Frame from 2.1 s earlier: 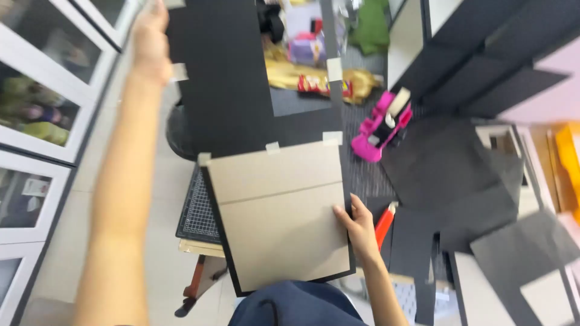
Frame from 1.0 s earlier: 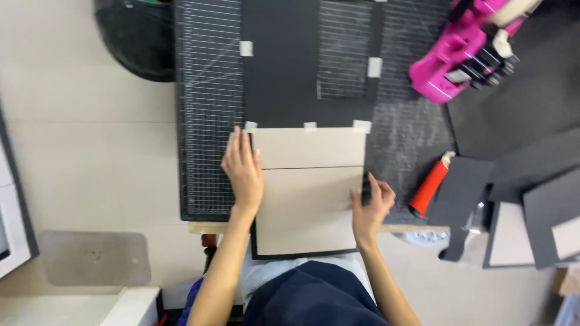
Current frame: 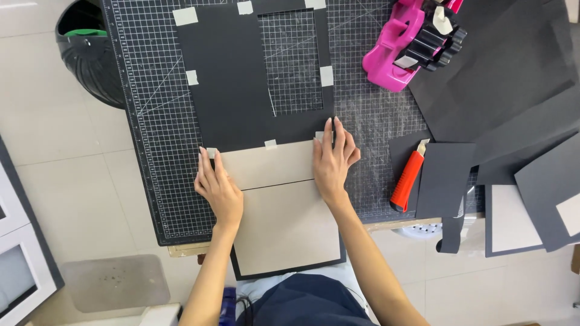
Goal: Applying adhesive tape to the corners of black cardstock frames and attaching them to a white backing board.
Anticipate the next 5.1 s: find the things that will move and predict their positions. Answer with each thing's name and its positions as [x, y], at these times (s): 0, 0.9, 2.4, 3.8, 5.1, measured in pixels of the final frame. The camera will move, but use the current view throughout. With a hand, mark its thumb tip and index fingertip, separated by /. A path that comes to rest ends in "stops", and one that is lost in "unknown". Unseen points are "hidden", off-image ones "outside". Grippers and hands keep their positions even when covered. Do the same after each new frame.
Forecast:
black cardstock frame with window: [258, 76] [258, 76] [253, 80] [265, 77] [271, 86]
left hand: [221, 173]/[217, 152] [219, 171]/[199, 162] [221, 160]/[190, 141] [316, 137]/[312, 141] [323, 138]/[302, 121]
right hand: [317, 139]/[327, 121] [317, 140]/[318, 129] [273, 130]/[278, 119] [340, 161]/[351, 153] [339, 83]/[324, 89]

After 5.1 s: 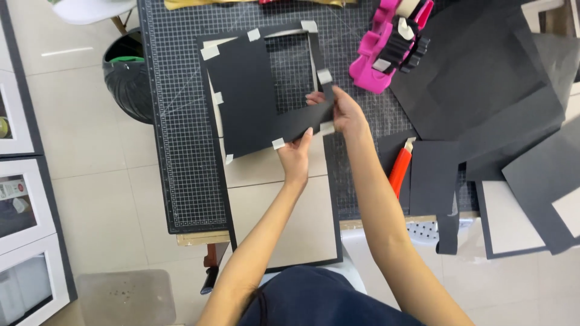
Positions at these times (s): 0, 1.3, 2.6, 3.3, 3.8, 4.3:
black cardstock frame with window: [269, 89] [270, 85] [269, 194] stops
small piece of masking tape: [309, 26] [311, 22] [325, 155] [330, 159] [328, 156] [331, 162]
left hand: [312, 129]/[294, 116] [223, 82]/[224, 78] [309, 167]/[302, 148] [339, 170]/[316, 145] stops
right hand: [326, 86]/[314, 92] [314, 21]/[314, 27] [327, 152]/[326, 148] [322, 153]/[322, 149] [323, 149]/[325, 147] [333, 157]/[336, 156]

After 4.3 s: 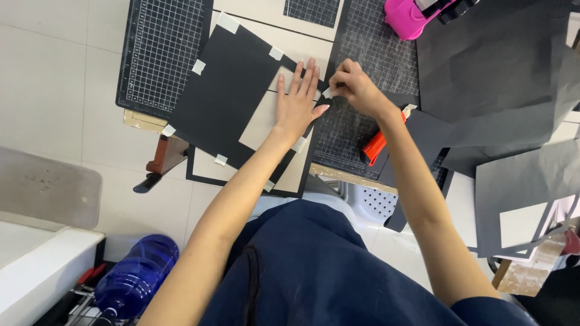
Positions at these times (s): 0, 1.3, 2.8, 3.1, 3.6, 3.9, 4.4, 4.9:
black cardstock frame with window: [246, 102] [248, 103] [256, 102] [255, 102] [254, 101] [252, 101] [236, 92] [226, 96]
small piece of masking tape: [327, 93] [330, 91] [329, 89] [329, 91] [329, 89] [330, 90] [313, 101] [304, 110]
left hand: [330, 107]/[318, 69] [331, 106]/[318, 66] [320, 113]/[328, 100] [303, 113]/[334, 99] [297, 118]/[332, 102] [303, 121]/[332, 102] [299, 128]/[300, 104] [302, 139]/[305, 135]
right hand: [331, 91]/[334, 90] [329, 83]/[331, 83] [335, 90]/[340, 89] [335, 88]/[340, 92] [335, 88]/[341, 80] [335, 101]/[332, 96] [316, 107]/[325, 98] [310, 114]/[317, 108]

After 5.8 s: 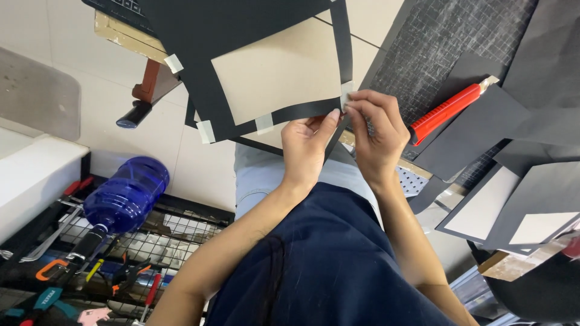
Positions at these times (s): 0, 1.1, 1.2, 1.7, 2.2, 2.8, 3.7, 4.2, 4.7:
black cardstock frame with window: [237, 32] [235, 30] [237, 30] [237, 29] [238, 26] [258, 24] [239, 19] [228, 25] [235, 27]
small piece of masking tape: [346, 93] [344, 93] [345, 93] [352, 92] [443, 44] outside outside stops
left hand: [339, 114]/[335, 102] [345, 111]/[340, 99] [345, 112]/[340, 100] [341, 115]/[337, 102] [335, 107]/[347, 109] [295, 110]/[309, 104] [207, 105]/[187, 96] [192, 101]/[172, 86] [317, 109]/[340, 88]
right hand: [350, 103]/[349, 101] [353, 102]/[351, 98] [353, 101]/[350, 98] [364, 88]/[361, 86] [465, 50]/[461, 50] outside [464, 60]/[458, 49] [330, 112]/[342, 102] [327, 102]/[335, 97]

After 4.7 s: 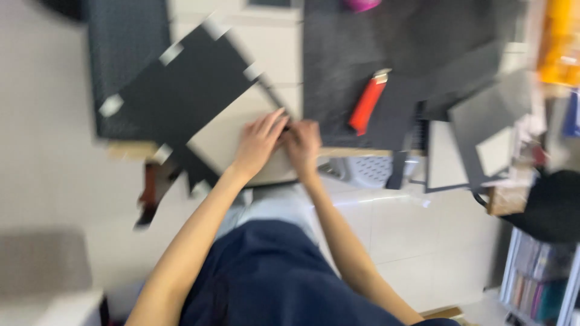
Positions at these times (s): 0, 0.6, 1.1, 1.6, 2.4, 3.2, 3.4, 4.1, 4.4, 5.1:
black cardstock frame with window: [201, 113] [239, 95] [243, 89] [223, 107] [214, 110] [215, 112] [211, 109] [251, 88] [255, 86] [230, 104]
small glue brush: hidden hidden hidden [384, 130] [317, 143] [317, 138] [371, 130] outside outside [359, 128]
left hand: [279, 140]/[286, 119] [296, 132]/[305, 115] [284, 121]/[303, 117] [291, 136]/[289, 107] [293, 137]/[284, 100] [289, 133]/[294, 121] [293, 132]/[295, 128] [294, 127]/[295, 117] [290, 129]/[295, 117] [300, 129]/[298, 107]
right hand: [283, 132]/[287, 126] [555, 72]/[567, 66] [568, 55]/[574, 46] [410, 138]/[397, 129] [324, 157]/[333, 161] [327, 155]/[333, 159] [382, 136]/[397, 143] outside outside [366, 127]/[366, 128]

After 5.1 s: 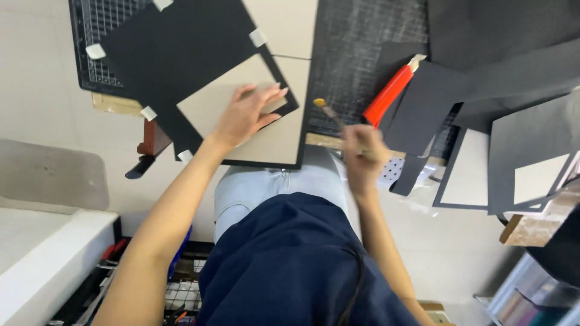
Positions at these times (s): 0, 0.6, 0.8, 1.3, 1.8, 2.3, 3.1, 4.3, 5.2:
black cardstock frame with window: [199, 74] [193, 79] [195, 79] [196, 80] [192, 73] [205, 80] [200, 73] [193, 76] [187, 83]
small glue brush: [345, 129] [279, 141] [279, 137] [280, 141] [569, 153] outside hidden hidden hidden
left hand: [282, 115]/[281, 90] [280, 117]/[279, 91] [279, 116]/[279, 92] [280, 117]/[280, 94] [279, 119]/[288, 114] [274, 121]/[293, 115] [284, 116]/[274, 72] [279, 116]/[268, 71] [229, 158]/[221, 133]
right hand: [353, 130]/[353, 131] [279, 140]/[277, 142] [278, 137]/[277, 139] [281, 140]/[278, 142] [564, 155]/[564, 153] outside [314, 102]/[326, 90] [285, 104]/[300, 102] [232, 159]/[227, 143]

